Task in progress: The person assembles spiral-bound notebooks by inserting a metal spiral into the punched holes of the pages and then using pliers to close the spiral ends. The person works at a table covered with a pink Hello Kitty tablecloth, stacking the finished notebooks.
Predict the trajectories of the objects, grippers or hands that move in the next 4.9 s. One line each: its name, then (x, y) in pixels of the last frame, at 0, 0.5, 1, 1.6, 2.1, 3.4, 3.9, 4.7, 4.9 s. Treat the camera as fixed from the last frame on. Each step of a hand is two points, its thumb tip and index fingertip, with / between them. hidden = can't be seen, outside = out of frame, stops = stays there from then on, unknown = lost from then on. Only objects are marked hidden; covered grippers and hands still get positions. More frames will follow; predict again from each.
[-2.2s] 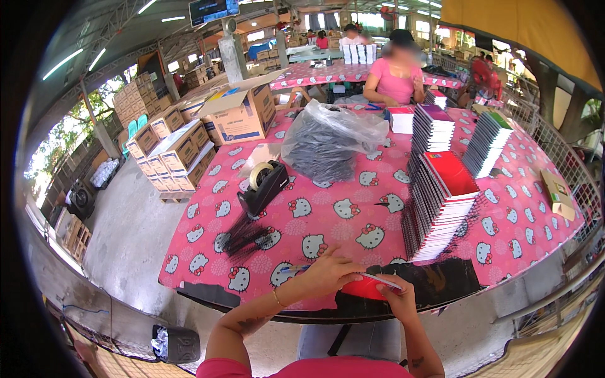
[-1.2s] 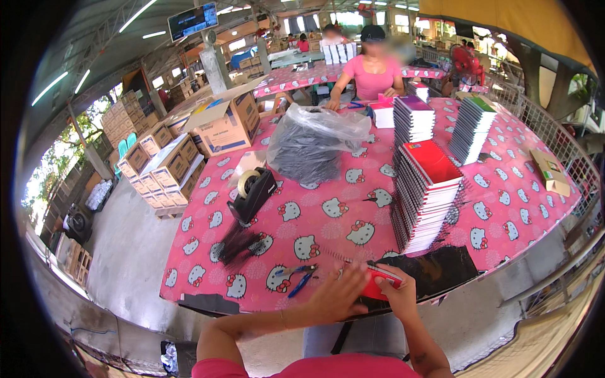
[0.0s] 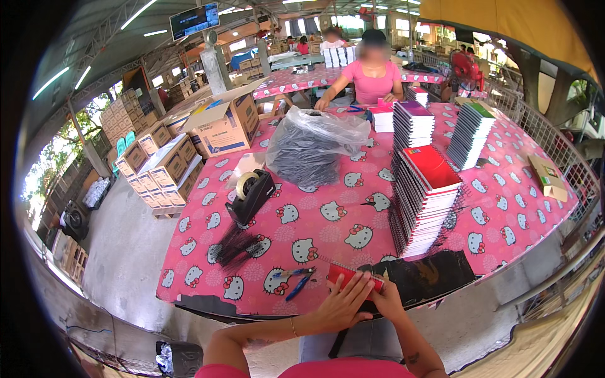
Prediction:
red spiral notebook: (354, 282) (370, 277) (372, 276) (373, 281) (433, 164) (432, 165) (414, 168) (401, 179) (401, 179)
stack of red spiral notebooks: (424, 205) (424, 205) (424, 205) (424, 205) (424, 205) (423, 206) (408, 207) (402, 212) (402, 212)
blue-handled pliers: (298, 279) (298, 279) (298, 279) (298, 279) (298, 279) hidden (302, 278) (339, 235) (349, 220)
left hand: (375, 309)/(373, 275) (372, 278)/(375, 268) (377, 276)/(377, 267) (369, 280)/(375, 271) (415, 170)/(426, 163) (339, 263)/(336, 243) (309, 285)/(298, 268) (342, 238)/(349, 226) (351, 213)/(365, 210)
right hand: (366, 289)/(364, 281) (370, 282)/(369, 273) (377, 279)/(378, 268) (386, 276)/(391, 272) (448, 190)/(461, 170) (443, 219)/(429, 221) (424, 215)/(415, 221) (447, 175)/(440, 173) (407, 123)/(398, 118)

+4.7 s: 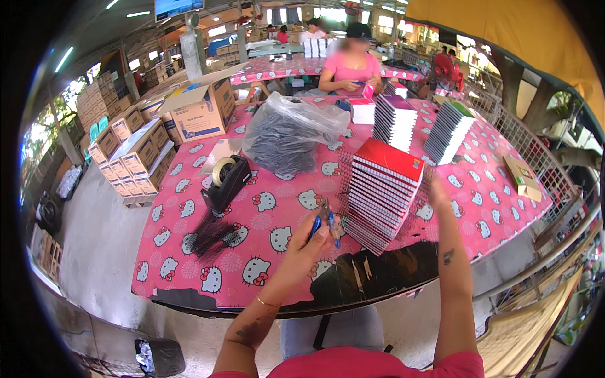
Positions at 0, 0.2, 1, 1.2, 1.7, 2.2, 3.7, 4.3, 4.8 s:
blue-handled pliers: (325, 223) (336, 208) (348, 196) (342, 201) (345, 202) (343, 196) (347, 201) (348, 204) (349, 209)
left hand: (322, 227)/(328, 215) (332, 201)/(344, 198) (348, 186)/(359, 189) (338, 196)/(351, 197) (338, 197)/(351, 195) (342, 191)/(358, 198) (347, 194)/(358, 202) (348, 196)/(359, 204) (349, 202)/(359, 210)
right hand: (423, 167)/(415, 165) (393, 113)/(382, 107) (341, 157)/(342, 152) (340, 150)/(338, 150) (339, 178)/(338, 157) (352, 160)/(354, 152) (340, 170)/(344, 164) (342, 172)/(350, 166) (343, 175)/(348, 169)

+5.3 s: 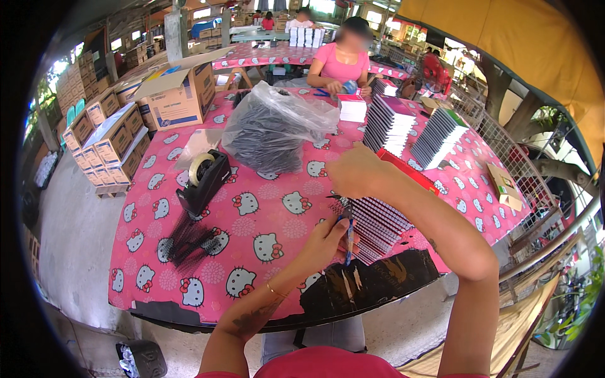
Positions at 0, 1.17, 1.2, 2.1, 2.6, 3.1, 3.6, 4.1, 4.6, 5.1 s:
blue-handled pliers: (348, 229) (344, 228) (344, 229) (341, 232) (343, 235) (343, 239) (343, 243) (339, 242) (342, 240) (341, 246)
left hand: (346, 217)/(352, 224) (340, 214)/(347, 222) (340, 214)/(347, 222) (343, 217)/(349, 227) (340, 221)/(346, 225) (340, 226)/(346, 231) (341, 231)/(346, 236) (341, 230)/(346, 236) (339, 226)/(344, 231) (339, 233)/(343, 237)
right hand: (341, 184)/(343, 181) (337, 189)/(338, 187) (338, 190)/(338, 188) (338, 195)/(338, 195) (328, 197)/(329, 193) (328, 198)/(330, 197) (333, 200)/(335, 198) (332, 203)/(332, 202) (329, 205)/(331, 204) (323, 209)/(323, 208)

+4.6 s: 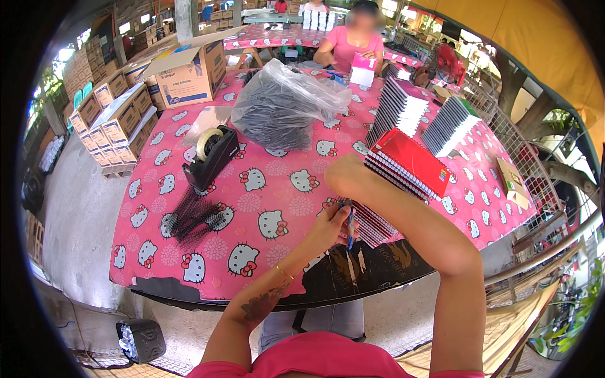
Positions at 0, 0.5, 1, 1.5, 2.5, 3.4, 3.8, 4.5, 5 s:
blue-handled pliers: (349, 220) (347, 227) (346, 227) (346, 228) (343, 234) (343, 231) (341, 232) stops
left hand: (346, 206)/(352, 211) (346, 213)/(350, 218) (346, 216)/(350, 220) (345, 213)/(349, 220) (345, 219)/(347, 225) (343, 220)/(346, 224) (344, 219)/(346, 225) stops
right hand: (337, 184)/(339, 183) (331, 188)/(331, 187) (335, 189)/(335, 188) (337, 190)/(339, 190) (336, 198)/(336, 196) (334, 200)/(335, 196) (335, 200)/(335, 195) (328, 203)/(330, 195) (328, 201)/(328, 198)

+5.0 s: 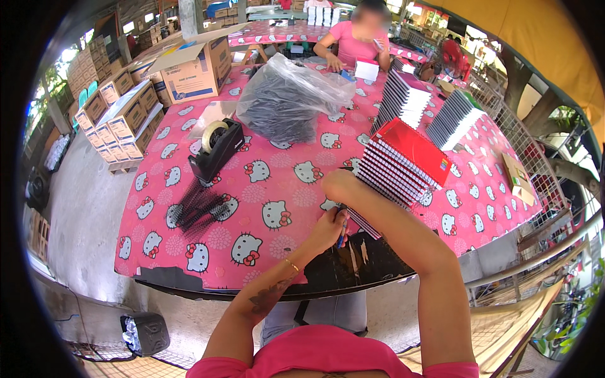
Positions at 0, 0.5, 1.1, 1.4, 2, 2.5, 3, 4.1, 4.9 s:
blue-handled pliers: (341, 226) (339, 228) (341, 233) (340, 230) (339, 229) (337, 228) (317, 241) (314, 215) (304, 211)
left hand: (345, 213)/(347, 220) (344, 215)/(345, 221) (343, 219)/(344, 227) (341, 214)/(344, 223) (342, 216)/(342, 224) (341, 211)/(343, 220) (321, 226)/(325, 235) (309, 206)/(319, 210) (300, 199)/(310, 204)
right hand: (332, 192)/(332, 190) (334, 194)/(331, 192) (333, 194)/(330, 193) (331, 197)/(330, 196) (330, 199)/(327, 196) (329, 202)/(328, 199) (301, 185)/(300, 181) (283, 73)/(288, 67) (322, 51)/(321, 41)

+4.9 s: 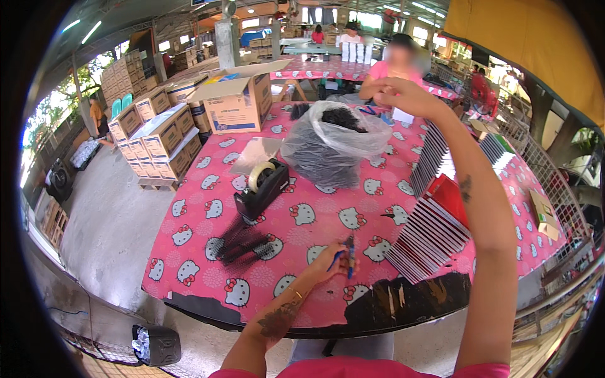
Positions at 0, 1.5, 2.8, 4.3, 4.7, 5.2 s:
blue-handled pliers: (347, 255) (406, 234) (403, 237) stops
left hand: (344, 244)/(352, 249) (401, 229)/(408, 223) (393, 227)/(401, 230) (391, 230)/(398, 231) (393, 225)/(401, 229) (391, 224)/(399, 228)
right hand: (374, 104)/(371, 91) (430, 221)/(415, 193) stops

